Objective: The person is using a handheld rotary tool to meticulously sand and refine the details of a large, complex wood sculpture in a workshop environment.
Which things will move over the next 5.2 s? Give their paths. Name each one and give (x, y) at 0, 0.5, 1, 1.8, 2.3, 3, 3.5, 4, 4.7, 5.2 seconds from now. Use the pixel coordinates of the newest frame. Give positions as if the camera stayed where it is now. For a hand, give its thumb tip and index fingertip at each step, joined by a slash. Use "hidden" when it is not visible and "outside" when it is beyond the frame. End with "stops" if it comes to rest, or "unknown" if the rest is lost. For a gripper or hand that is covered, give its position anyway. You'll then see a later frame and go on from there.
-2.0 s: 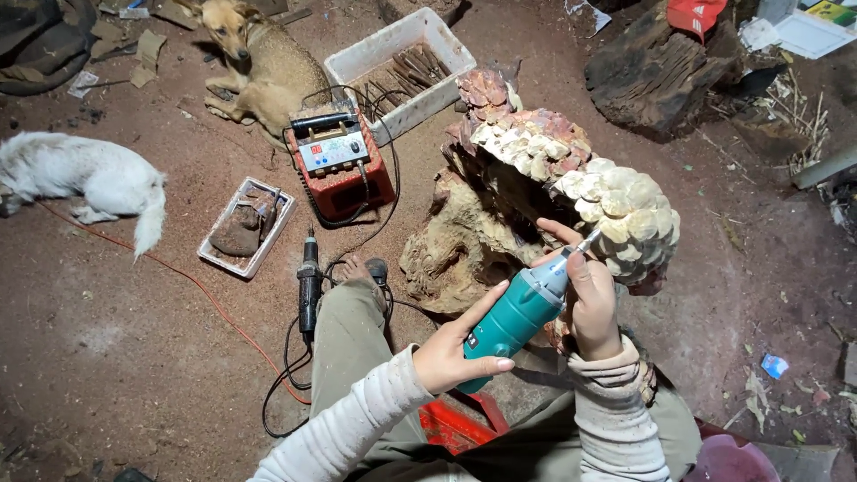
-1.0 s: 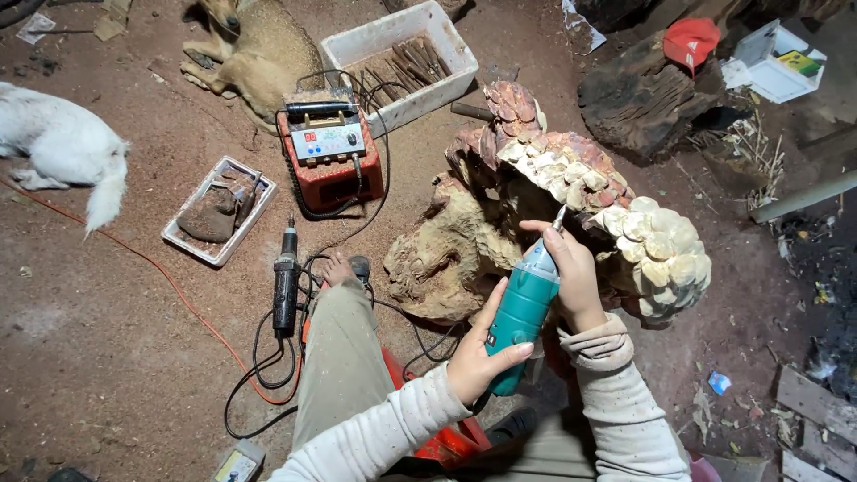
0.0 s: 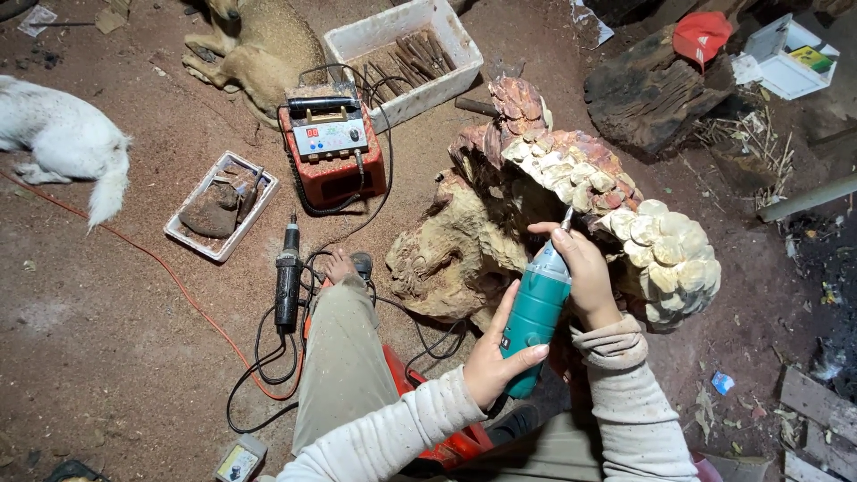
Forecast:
teal handheld rotary tool: (536, 315) (516, 319) (502, 286) (488, 261) (482, 255) (471, 224) (472, 223) (472, 223) (467, 236) (465, 263)
left hand: (543, 349)/(516, 281) (522, 360)/(500, 285) (514, 320)/(496, 243) (491, 302)/(483, 224) (483, 295)/(480, 217) (472, 257)/(487, 184) (470, 254)/(487, 183) (473, 252)/(487, 183) (468, 267)/(474, 197) (476, 294)/(468, 222)
right hand: (558, 230)/(529, 232) (549, 239)/(520, 236) (558, 215)/(530, 200) (550, 200)/(517, 185) (551, 196)/(515, 178) (559, 186)/(513, 171) (559, 189)/(516, 174) (557, 187)/(514, 173) (544, 183)/(510, 171) (523, 198)/(500, 185)

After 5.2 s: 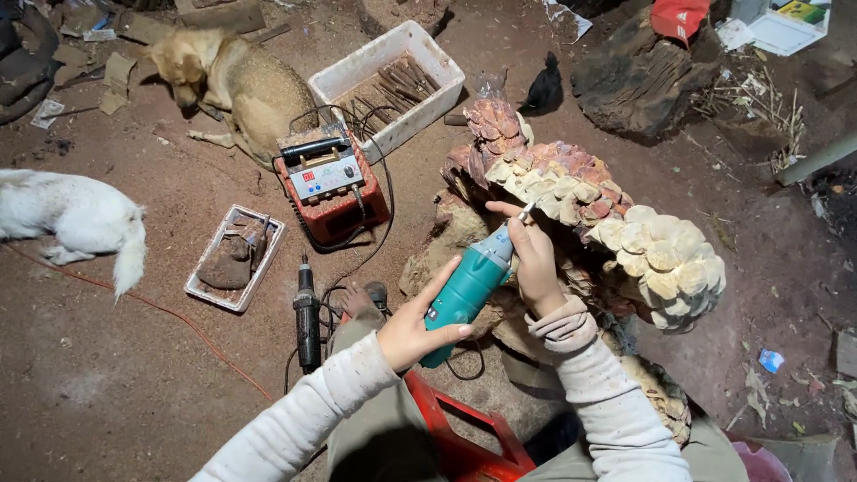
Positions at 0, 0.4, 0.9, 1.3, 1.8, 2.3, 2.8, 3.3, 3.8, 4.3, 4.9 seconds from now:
teal handheld rotary tool: (466, 292) (477, 287) (496, 305) (511, 313) (505, 311) (502, 303) (487, 293) (484, 289) (480, 277) (481, 275) (476, 286)
left hand: (478, 324)/(463, 250) (490, 318)/(470, 244) (508, 339)/(480, 266) (527, 346)/(490, 279) (516, 351)/(484, 282) (515, 339)/(481, 271) (504, 331)/(473, 257) (501, 320)/(469, 250) (493, 317)/(468, 244) (494, 312)/(471, 238) (491, 316)/(463, 247)
right hand: (514, 218)/(489, 207) (526, 211)/(496, 200) (524, 220)/(494, 222) (526, 225)/(498, 230) (524, 231)/(499, 230) (522, 217)/(492, 221) (522, 212)/(490, 221) (517, 207)/(488, 207) (524, 202)/(490, 216) (529, 198)/(494, 218) (516, 203)/(484, 210)

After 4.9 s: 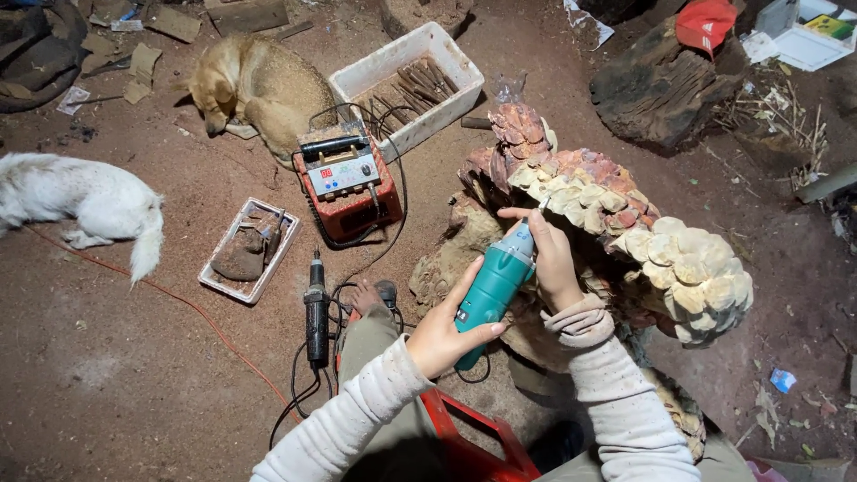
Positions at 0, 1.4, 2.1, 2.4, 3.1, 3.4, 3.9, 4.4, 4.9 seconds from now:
teal handheld rotary tool: (493, 291) (492, 298) (487, 287) (484, 283) (477, 273) (475, 273) (472, 278) (470, 278) (468, 287)
left hand: (509, 322)/(482, 251) (501, 336)/(481, 261) (498, 319)/(476, 249) (498, 313)/(473, 245) (489, 307)/(472, 234) (490, 301)/(468, 233) (485, 307)/(464, 239) (486, 302)/(464, 237) (487, 317)/(461, 248)
right hand: (536, 209)/(503, 215) (537, 220)/(505, 225) (531, 207)/(503, 202) (526, 204)/(499, 197) (533, 198)/(505, 188) (528, 198)/(504, 193) (519, 197)/(492, 190) (513, 198)/(488, 194) (505, 208)/(479, 205)

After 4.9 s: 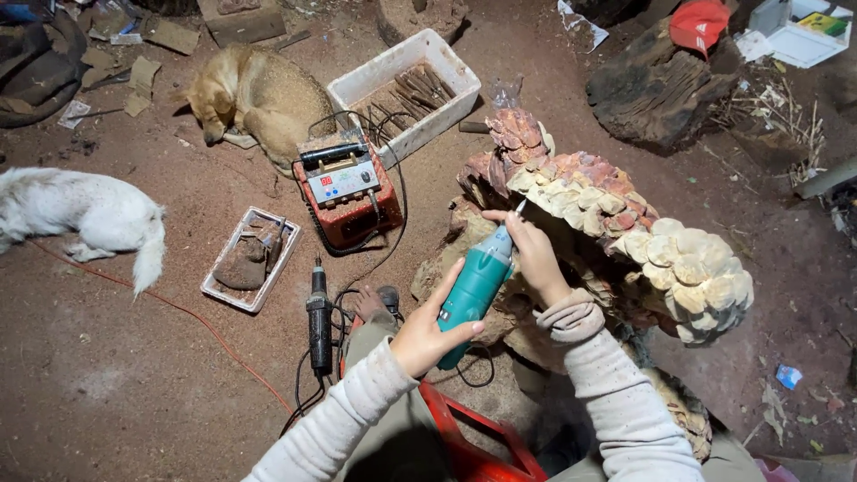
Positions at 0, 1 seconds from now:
teal handheld rotary tool: (473, 292) (513, 424)
left hand: (493, 321)/(466, 253) (527, 465)/(492, 380)
right hand: (508, 213)/(481, 211) (543, 347)/(516, 341)

